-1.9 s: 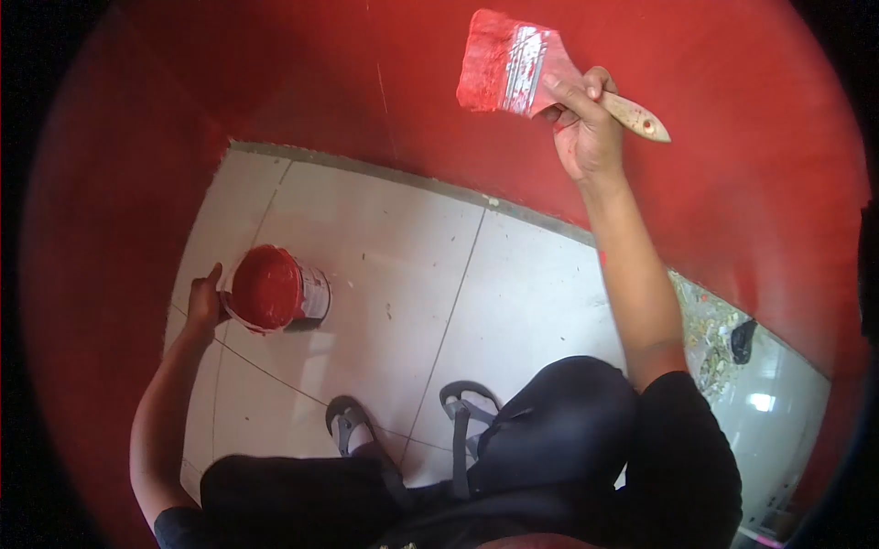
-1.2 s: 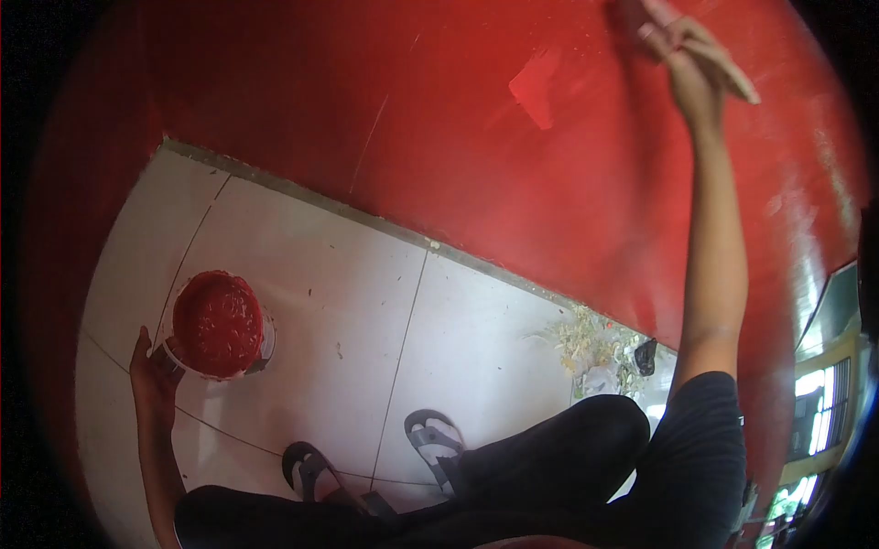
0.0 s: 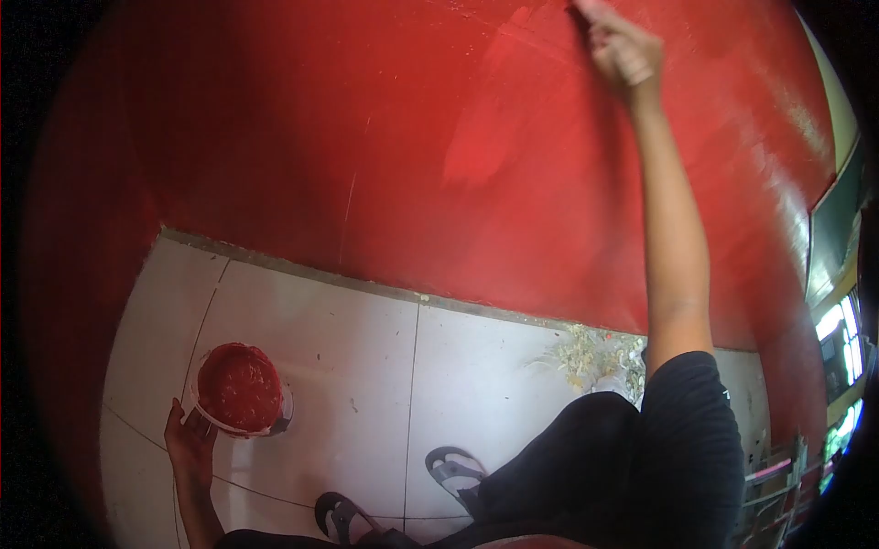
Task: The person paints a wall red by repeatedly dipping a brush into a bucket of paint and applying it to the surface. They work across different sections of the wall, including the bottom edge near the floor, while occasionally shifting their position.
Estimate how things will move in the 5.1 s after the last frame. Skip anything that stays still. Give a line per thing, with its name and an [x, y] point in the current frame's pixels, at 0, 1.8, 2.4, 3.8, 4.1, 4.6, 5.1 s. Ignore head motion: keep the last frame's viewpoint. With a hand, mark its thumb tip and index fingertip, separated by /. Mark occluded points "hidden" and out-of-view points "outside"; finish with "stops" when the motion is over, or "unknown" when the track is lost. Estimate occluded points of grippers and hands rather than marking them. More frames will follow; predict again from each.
wide paintbrush with wooden handle: [602, 25] [649, 44] [623, 42] [464, 249] [478, 226] [458, 243] [492, 223]
right hand: [599, 39]/[594, 37] [649, 54]/[642, 44] [615, 51]/[614, 56] [457, 267]/[455, 265] [476, 236]/[470, 233] [451, 258]/[452, 257] [497, 233]/[490, 230]

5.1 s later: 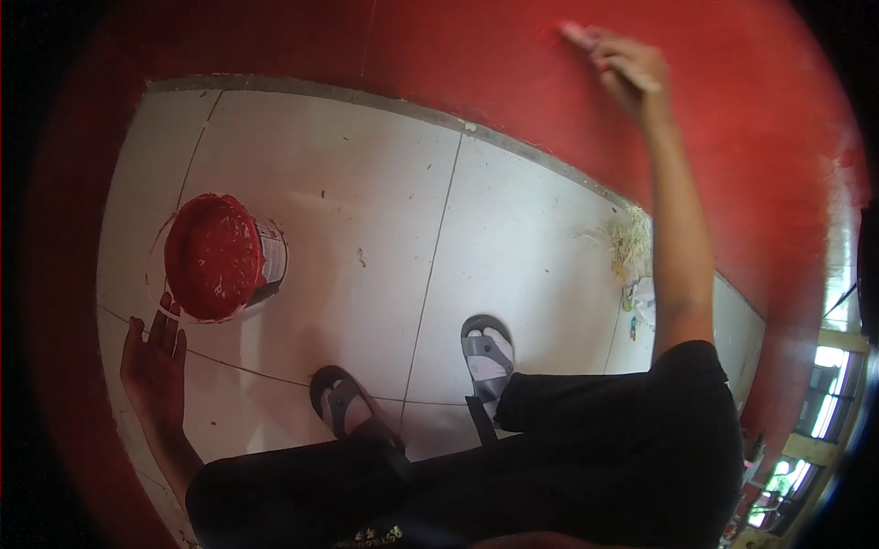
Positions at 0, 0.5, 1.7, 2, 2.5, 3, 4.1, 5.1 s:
wide paintbrush with wooden handle: [602, 48] [568, 89] [531, 102] [493, 146] [630, 7] [460, 121] [487, 74] [485, 98]
left hand: [131, 324]/[143, 314] [131, 321]/[142, 307] [130, 317]/[142, 302] [128, 315]/[140, 301] [128, 314]/[142, 288] [135, 326]/[148, 299] [133, 326]/[149, 302] [144, 325]/[157, 318]
right hand: [606, 64]/[598, 57] [549, 101]/[549, 104] [515, 119]/[515, 117] [500, 146]/[505, 146] [594, 17]/[590, 12] [466, 126]/[462, 125] [491, 82]/[485, 85] [489, 108]/[483, 107]

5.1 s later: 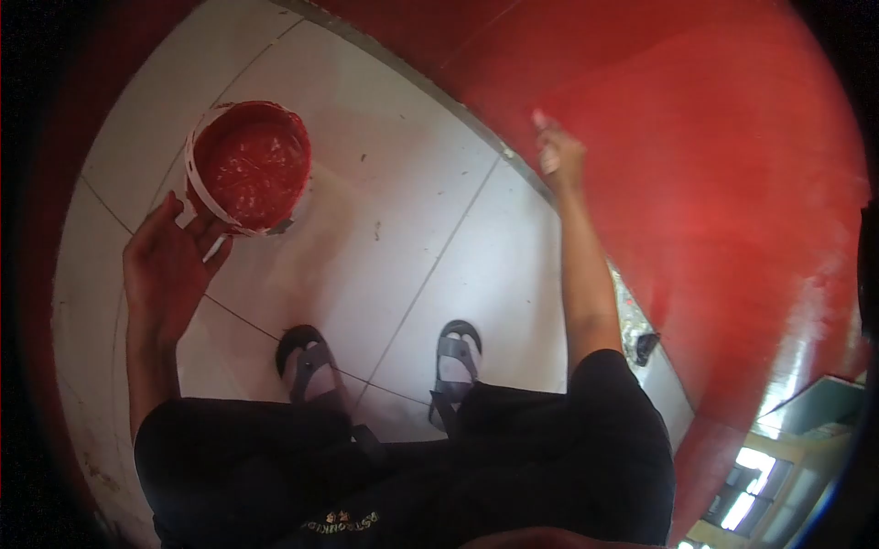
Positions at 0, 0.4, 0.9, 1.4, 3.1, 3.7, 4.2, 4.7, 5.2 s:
wide paintbrush with wooden handle: [545, 136] hidden [516, 172] hidden hidden [542, 103] [530, 152] [514, 145] [425, 67]
left hand: [166, 198]/[187, 198] [163, 182]/[189, 174] [167, 195]/[181, 197] [155, 177]/[187, 160] [121, 181]/[145, 170] [110, 186]/[118, 175] [268, 8]/[313, 15] [196, 103]/[182, 102] [213, 173]/[177, 150]

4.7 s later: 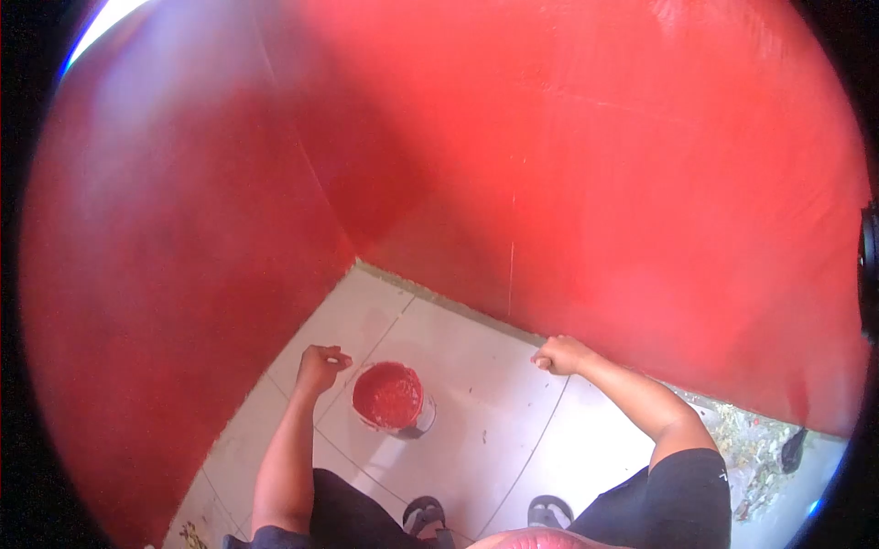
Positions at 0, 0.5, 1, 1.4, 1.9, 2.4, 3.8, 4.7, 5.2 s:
wide paintbrush with wooden handle: [543, 357] [437, 344] [379, 383] [381, 382] [421, 388] [514, 83] [451, 191] [522, 288] [524, 259]
left hand: [350, 363]/[344, 361] [363, 394]/[344, 381] [337, 394]/[338, 396] [338, 390]/[341, 392] [346, 375]/[340, 365] [348, 358]/[345, 349] [344, 321]/[332, 310] [343, 298]/[329, 285] unknown
right hand: [547, 364]/[541, 364] [434, 347]/[440, 344] [369, 383]/[379, 382] [378, 386]/[380, 385] [423, 386]/[436, 385] [492, 87]/[522, 92] [458, 188]/[456, 190] [521, 290]/[520, 288] unknown

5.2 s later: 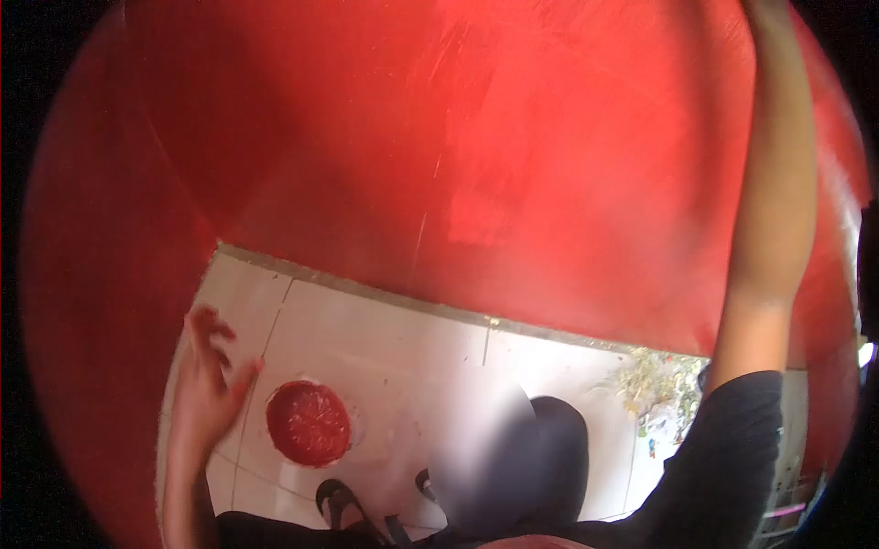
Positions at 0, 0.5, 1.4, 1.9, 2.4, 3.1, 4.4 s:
wide paintbrush with wooden handle: [469, 252] [484, 212] [477, 297] [508, 238] [457, 327] [482, 285] [457, 319]

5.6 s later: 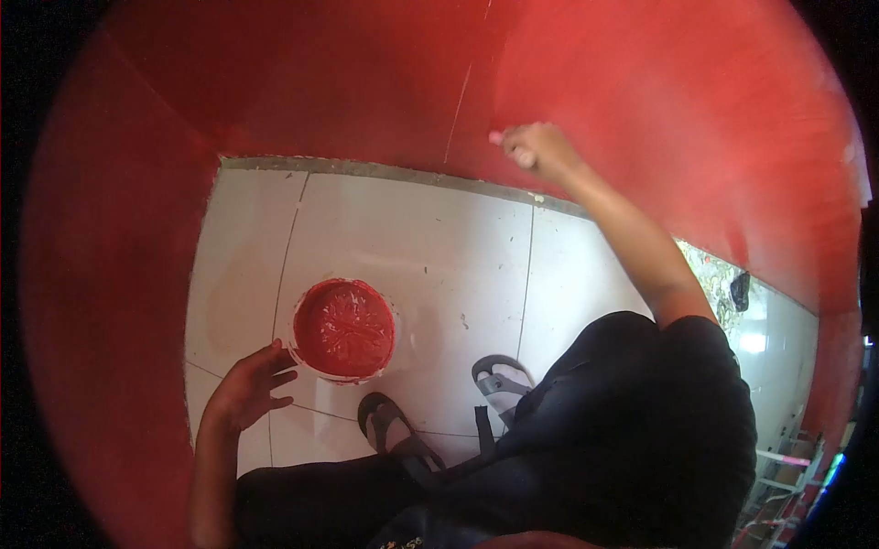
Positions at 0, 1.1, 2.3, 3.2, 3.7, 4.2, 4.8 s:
wide paintbrush with wooden handle: [510, 145] [552, 36] hidden hidden outside hidden hidden
left hand: [277, 340]/[296, 359] [274, 334]/[295, 350] [299, 321]/[327, 317] [278, 322]/[309, 315] [275, 322]/[305, 319] [280, 316]/[305, 315] [262, 319]/[292, 310]
right hand: [514, 155]/[515, 154] [551, 53]/[552, 50] unknown

